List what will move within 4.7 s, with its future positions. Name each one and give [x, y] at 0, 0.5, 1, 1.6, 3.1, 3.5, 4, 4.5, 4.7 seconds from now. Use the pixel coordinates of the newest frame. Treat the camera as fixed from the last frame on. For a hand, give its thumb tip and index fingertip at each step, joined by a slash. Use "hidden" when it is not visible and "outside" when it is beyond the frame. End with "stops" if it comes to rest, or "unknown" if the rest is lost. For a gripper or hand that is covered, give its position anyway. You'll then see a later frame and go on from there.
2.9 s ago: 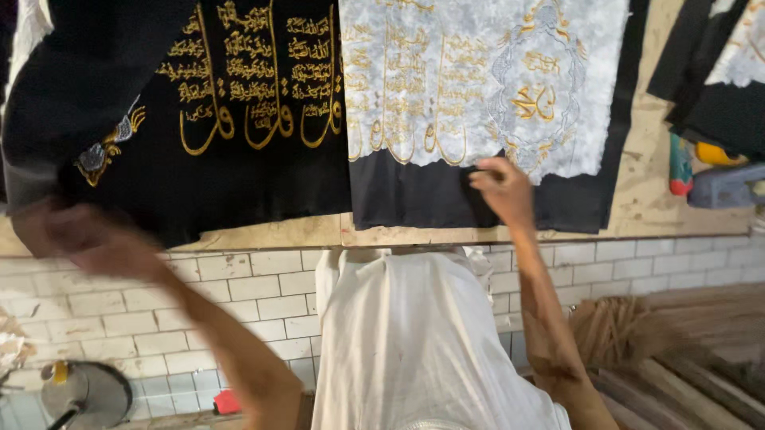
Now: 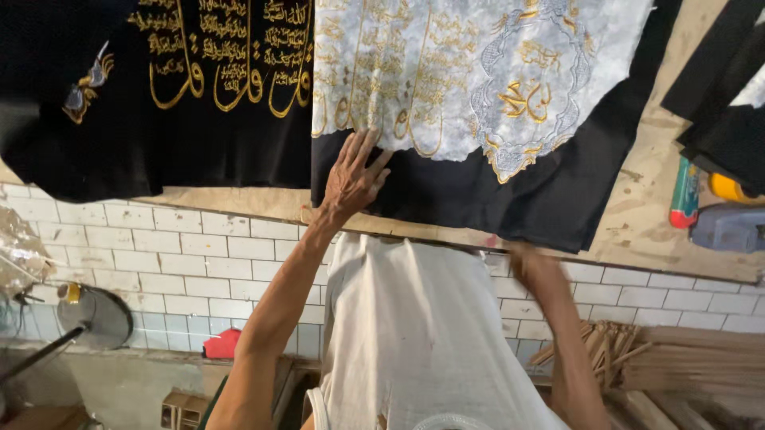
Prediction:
black embroidered cloth with white backing: [460, 84] [456, 77] [456, 68] [460, 69] [466, 72] [468, 71] [474, 64] stops
small white backing scrap: hidden hidden hidden [411, 129] [461, 135] [453, 133] [495, 138] [516, 193] [506, 258]
left hand: [386, 172]/[387, 149] [393, 168]/[386, 129] [390, 161]/[389, 132] [389, 173]/[386, 132] [443, 187]/[438, 131] [442, 198]/[440, 136] [446, 198]/[441, 129] [458, 153]/[454, 106] [473, 129]/[465, 102]
right hand: [514, 255]/[509, 249] [403, 151]/[393, 132] [407, 155]/[404, 146] [407, 132]/[413, 119] [460, 134]/[461, 135] [449, 151]/[452, 151] [513, 132]/[521, 132] [504, 199]/[504, 190] [507, 258]/[509, 243]

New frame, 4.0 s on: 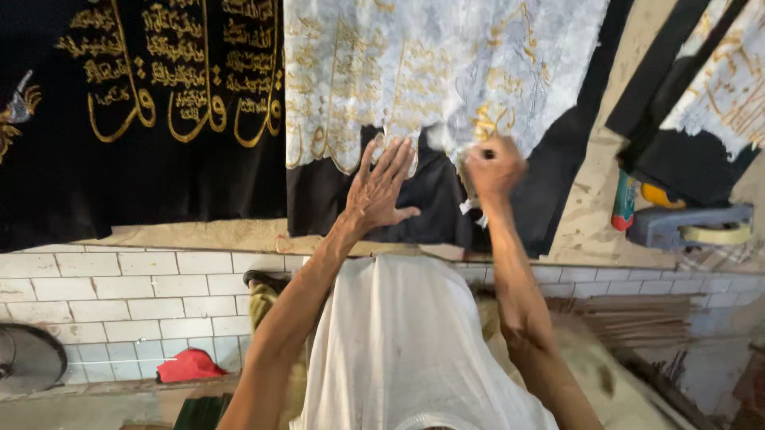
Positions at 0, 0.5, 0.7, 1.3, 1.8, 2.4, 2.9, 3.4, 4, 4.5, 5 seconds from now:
black embroidered cloth with white backing: [440, 84] [438, 85] [438, 85] [436, 92] [439, 92] [438, 83] [441, 89] [438, 95] [427, 100] [421, 97] [420, 95]
small white backing scrap: [460, 153] [481, 204] [473, 263] hidden hidden hidden hidden hidden hidden hidden hidden
large white backing scrap: hidden hidden hidden hidden outside outside outside [587, 4] [635, 56] [503, 365] hidden
left hand: [418, 213]/[411, 148] [427, 169]/[422, 124] [441, 146]/[432, 121] [432, 154]/[431, 114] [392, 93]/[381, 47] [400, 29]/outside [400, 38]/outside [406, 35]/outside [510, 53]/outside [505, 49]/outside [570, 44]/[599, 8]
right hand: [477, 147]/[484, 148] [471, 210]/[470, 202] [474, 263]/[475, 248] [458, 125]/[455, 122] [502, 265]/[499, 250] outside outside [570, 56]/[594, 31] [551, 21]/[560, 33] [484, 333]/[486, 338] [574, 42]/[588, 39]

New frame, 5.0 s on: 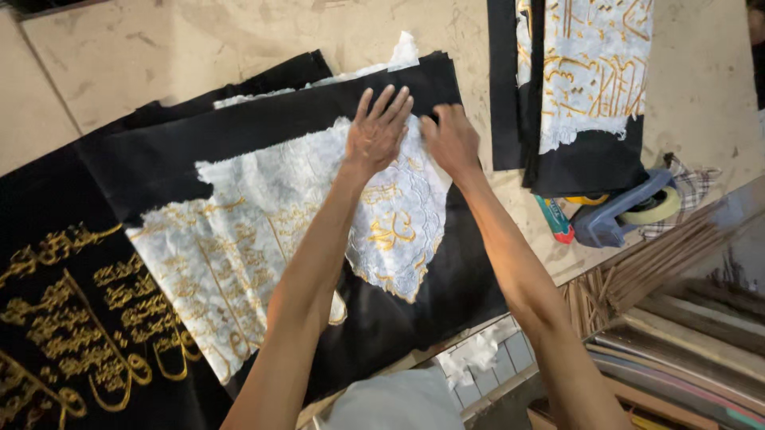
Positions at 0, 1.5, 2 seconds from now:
black embroidered cloth with white backing: [311, 233] [341, 221] [342, 217]
left hand: [414, 123]/[418, 88] [228, 192]/[199, 169] [233, 180]/[224, 161]
right hand: [419, 117]/[429, 107] [367, 223]/[365, 210] [273, 186]/[268, 145]

